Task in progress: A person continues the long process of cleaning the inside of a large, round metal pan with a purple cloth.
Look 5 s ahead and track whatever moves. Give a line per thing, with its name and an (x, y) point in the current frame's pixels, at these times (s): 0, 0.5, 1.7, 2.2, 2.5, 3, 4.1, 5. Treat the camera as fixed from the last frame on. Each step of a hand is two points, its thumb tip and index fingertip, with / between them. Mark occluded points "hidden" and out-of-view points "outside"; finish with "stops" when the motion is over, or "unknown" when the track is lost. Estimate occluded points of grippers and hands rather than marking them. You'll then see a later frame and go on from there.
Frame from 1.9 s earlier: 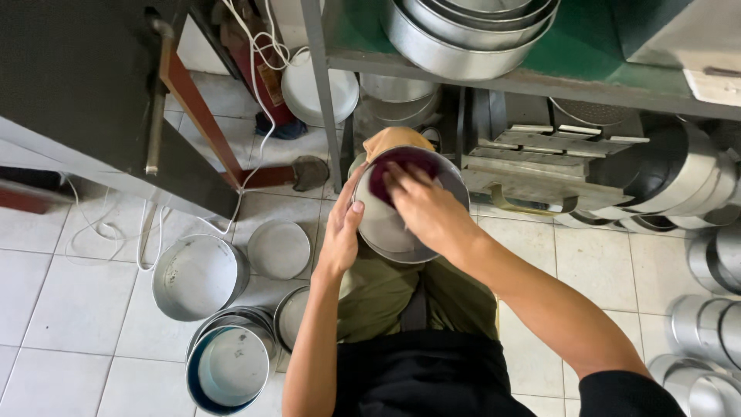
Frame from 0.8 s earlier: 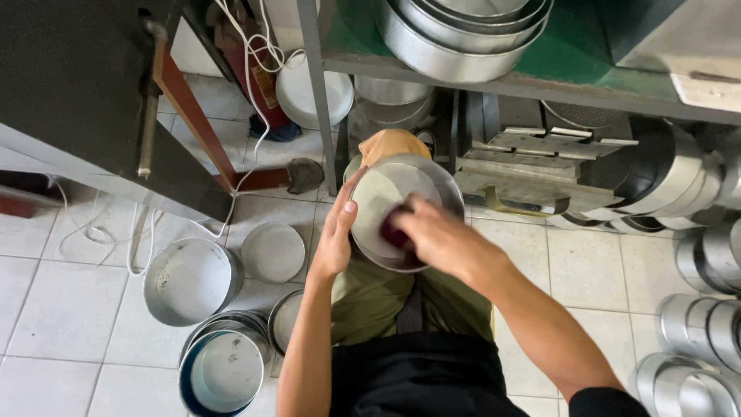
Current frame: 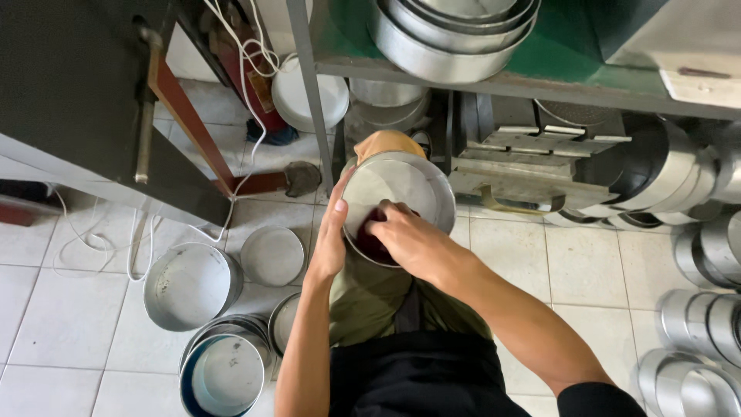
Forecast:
round metal cake pan: (397, 208) (402, 206) (398, 216) (391, 210) (403, 215) (396, 212) (406, 206) (384, 179)
purple cloth: (374, 235) (389, 178) (383, 242) (356, 223) (406, 225) (363, 235) (399, 232) (366, 219)
left hand: (343, 201)/(353, 168) (350, 202)/(355, 166) (343, 210)/(357, 171) (328, 232)/(334, 176) (360, 270)/(348, 197) (345, 264)/(338, 201) (379, 263)/(358, 199) (358, 241)/(327, 195)
right hand: (376, 231)/(369, 235) (385, 195)/(376, 180) (385, 250)/(386, 255) (366, 252)/(351, 228) (411, 244)/(398, 234) (359, 236)/(358, 218) (400, 238)/(393, 224) (383, 234)/(358, 213)

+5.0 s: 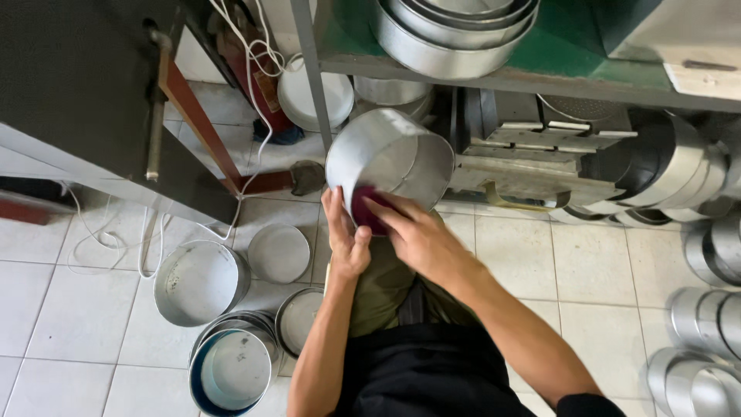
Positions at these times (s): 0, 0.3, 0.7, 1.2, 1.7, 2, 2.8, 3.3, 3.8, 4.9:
round metal cake pan: (389, 170) (394, 174) (414, 174) (407, 174) (405, 171) (407, 174) (398, 172) (406, 177) (410, 179) (398, 171)
purple cloth: (370, 208) (396, 189) (425, 196) (411, 207) (394, 216) (405, 210) (388, 221) (423, 189) (419, 209) (380, 225)
left hand: (363, 231)/(333, 186) (370, 235)/(345, 191) (397, 239)/(381, 197) (389, 236)/(371, 193) (382, 235)/(359, 191) (389, 234)/(366, 190) (384, 248)/(356, 196) (394, 241)/(375, 201) (401, 245)/(382, 201) (382, 234)/(361, 190)
right hand: (387, 224)/(363, 203) (411, 207)/(388, 193) (432, 203)/(416, 191) (425, 221)/(403, 206) (392, 242)/(383, 217) (395, 247)/(389, 201) (406, 208)/(366, 202) (418, 196)/(413, 196) (418, 204)/(411, 201) (388, 226)/(370, 215)

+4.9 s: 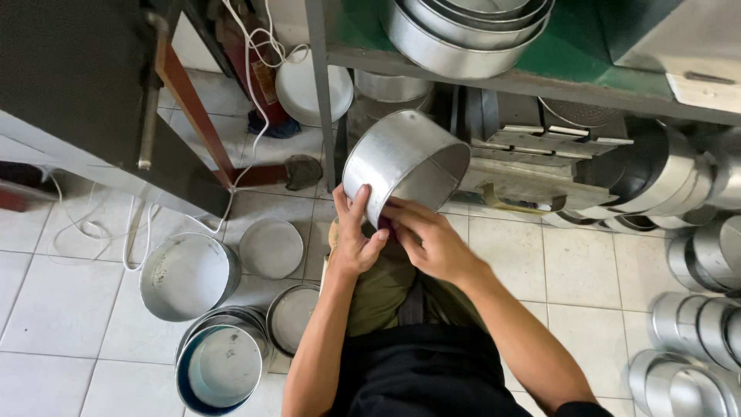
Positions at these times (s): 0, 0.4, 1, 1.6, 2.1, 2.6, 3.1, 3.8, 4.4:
round metal cake pan: (405, 169) (405, 169) (417, 174) (416, 170) (412, 172) (410, 173) (417, 176) (438, 150) (418, 164)
purple cloth: (386, 224) (386, 217) (413, 214) (411, 214) (427, 175) (435, 171) (447, 179) (440, 175) (433, 171)
left hand: (386, 232)/(366, 187) (387, 233)/(362, 184) (406, 237)/(384, 190) (406, 238)/(383, 189) (397, 230)/(369, 183) (393, 232)/(364, 185) (402, 239)/(381, 191) (385, 229)/(351, 171) (400, 230)/(367, 180)
right hand: (393, 225)/(376, 213) (398, 227)/(377, 213) (412, 230)/(398, 221) (416, 210)/(404, 207) (424, 200)/(413, 197) (430, 203)/(416, 195) (411, 264)/(409, 206) (390, 202)/(392, 206) (432, 204)/(413, 190)

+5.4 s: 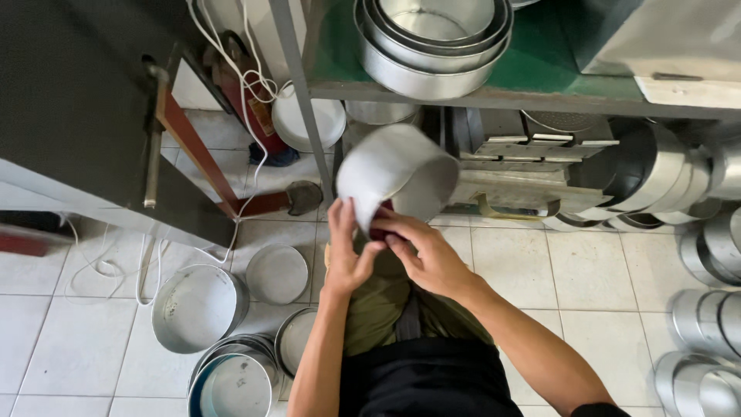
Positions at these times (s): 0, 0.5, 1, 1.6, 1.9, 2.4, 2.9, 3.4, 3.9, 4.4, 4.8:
purple cloth: (381, 222) (390, 228) (395, 196) (391, 219) (384, 217) (390, 225) (435, 177) (419, 200) (384, 221) (412, 195) (422, 186)
left hand: (382, 244)/(348, 200) (393, 245)/(360, 200) (385, 238)/(348, 195) (389, 243)/(356, 199) (386, 243)/(351, 196) (389, 244)/(358, 199) (389, 244)/(361, 201) (390, 250)/(363, 204) (382, 244)/(348, 198) (388, 240)/(360, 197) (389, 244)/(358, 198)
right hand: (388, 238)/(367, 225) (393, 239)/(375, 228) (405, 218)/(393, 210) (401, 230)/(383, 220) (393, 220)/(385, 215) (385, 234)/(377, 223) (423, 205)/(410, 198) (417, 231)/(400, 216) (395, 229)/(374, 221) (403, 225)/(388, 220) (422, 216)/(408, 207)

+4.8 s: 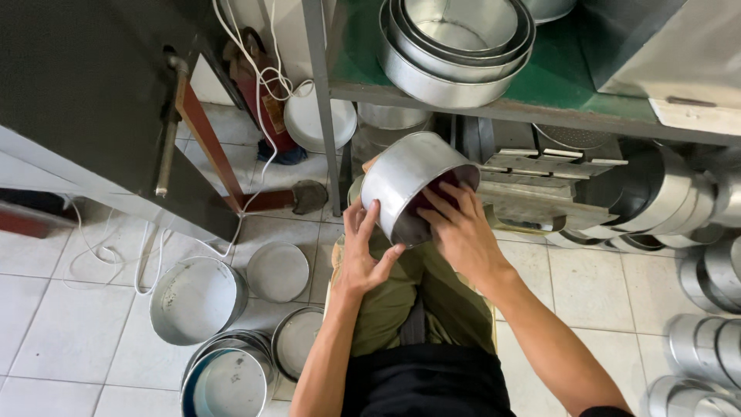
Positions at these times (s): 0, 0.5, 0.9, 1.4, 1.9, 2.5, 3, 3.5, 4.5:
purple cloth: (438, 192) (411, 210) (401, 215) (406, 236) (451, 180) (444, 194) (402, 231) (406, 236) (400, 233)
left hand: (402, 247)/(375, 199) (391, 247)/(344, 194) (397, 245)/(364, 196) (394, 253)/(365, 205) (396, 251)/(369, 210) (395, 255)/(371, 210) (394, 252)/(365, 205) (394, 247)/(365, 202) (386, 247)/(330, 196)
right hand: (435, 221)/(422, 212) (421, 239)/(398, 231) (396, 247)/(382, 231) (409, 260)/(390, 236) (439, 206)/(430, 198) (431, 214)/(420, 210) (409, 240)/(401, 228) (399, 238)/(393, 224) (412, 247)/(396, 224)

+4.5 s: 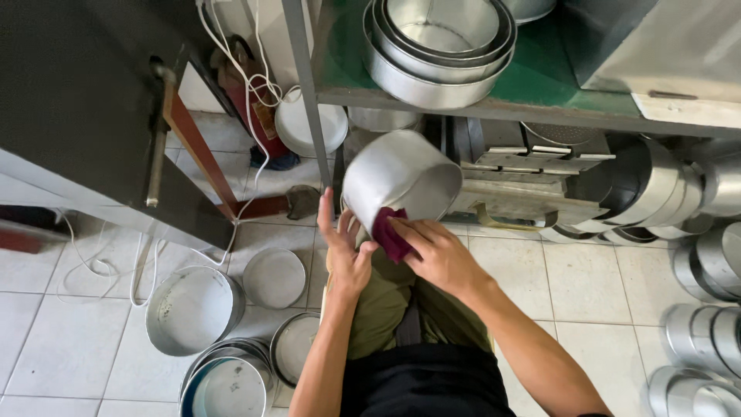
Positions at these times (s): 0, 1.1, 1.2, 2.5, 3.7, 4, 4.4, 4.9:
purple cloth: (391, 233) (421, 179) (418, 206) (402, 205) (422, 172) (380, 238) (406, 235) (419, 174)
left hand: (378, 247)/(321, 199) (383, 250)/(340, 200) (391, 252)/(353, 203) (387, 245)/(347, 196) (385, 238)/(345, 195) (385, 246)/(345, 197) (398, 252)/(364, 200) (381, 240)/(345, 195)
right hand: (404, 246)/(387, 224) (417, 202)/(407, 194) (405, 226)/(401, 223) (401, 228)/(390, 212) (414, 199)/(400, 196) (382, 238)/(362, 226) (400, 235)/(397, 234) (415, 203)/(400, 195)

